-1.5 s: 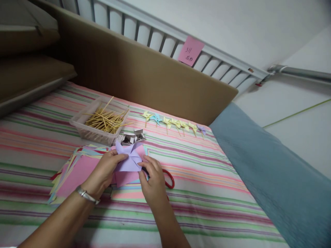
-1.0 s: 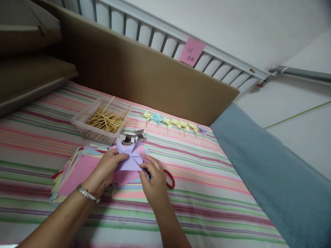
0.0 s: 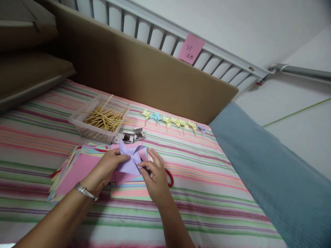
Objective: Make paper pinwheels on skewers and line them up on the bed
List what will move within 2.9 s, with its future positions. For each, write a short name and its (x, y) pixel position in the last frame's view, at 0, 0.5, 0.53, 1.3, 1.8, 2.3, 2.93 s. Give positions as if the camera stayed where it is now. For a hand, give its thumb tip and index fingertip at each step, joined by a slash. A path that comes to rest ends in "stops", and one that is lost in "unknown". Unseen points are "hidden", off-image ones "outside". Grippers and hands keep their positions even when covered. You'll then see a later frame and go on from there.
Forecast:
purple paper pinwheel: (131, 157) (132, 158) (133, 159) (137, 164) (137, 164) (141, 167) outside
left hand: (133, 156)/(132, 155) (135, 158)/(134, 157) (135, 159)/(134, 157) (141, 165)/(141, 162) (142, 165)/(142, 162) (143, 168)/(142, 164) outside
right hand: (142, 168)/(138, 166) (139, 169)/(137, 170) (139, 169)/(137, 169) (143, 167)/(141, 170) (144, 166)/(141, 169) (142, 171)/(140, 165) outside

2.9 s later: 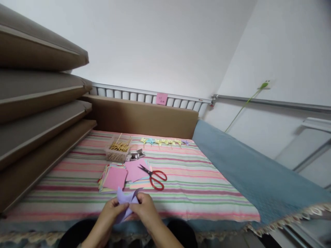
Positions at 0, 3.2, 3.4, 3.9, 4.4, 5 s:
purple paper pinwheel: (128, 203) (72, 240) (78, 242) (79, 241) (81, 237) (89, 236)
left hand: (130, 202)/(129, 202) (71, 247)/(74, 239) (77, 247)/(78, 240) (81, 243)/(80, 237) (82, 242)/(84, 236) (90, 240)/(93, 233)
right hand: (129, 206)/(128, 203) (147, 186)/(149, 183) (149, 187)/(150, 183) unknown

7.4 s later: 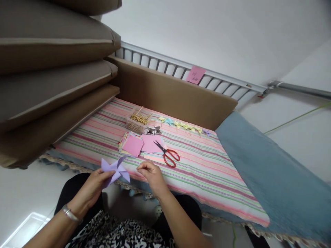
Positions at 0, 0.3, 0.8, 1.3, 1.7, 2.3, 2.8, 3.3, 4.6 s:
purple paper pinwheel: (116, 171) (125, 174) (132, 175) (134, 176) (134, 176) (137, 177) stops
left hand: (116, 171)/(116, 171) (128, 173)/(127, 172) (137, 175)/(137, 172) (141, 176)/(141, 172) (140, 176)/(140, 172) (141, 180)/(141, 177) stops
right hand: (140, 169)/(139, 169) (136, 175)/(132, 176) (139, 181)/(136, 180) (141, 180)/(139, 178) (141, 180)/(140, 179) (141, 180)/(141, 181) (141, 179)/(141, 180) (141, 178)/(141, 178) (142, 180)/(141, 177)

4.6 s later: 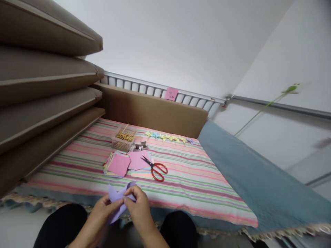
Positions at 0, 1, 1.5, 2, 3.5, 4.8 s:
purple paper pinwheel: (121, 199) hidden hidden hidden outside outside
wooden skewer: hidden hidden hidden (150, 163) (123, 237) (117, 234)
right hand: (126, 199)/(125, 196) (138, 150)/(138, 151) unknown

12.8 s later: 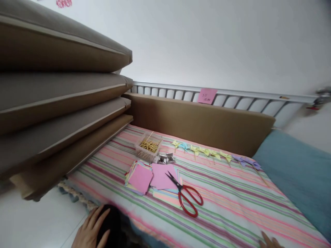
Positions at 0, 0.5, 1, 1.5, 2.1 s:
left hand: (106, 229)/(110, 209) (106, 215)/(108, 206) (133, 179)/(130, 173) (135, 180)/(132, 176) (135, 180)/(133, 176)

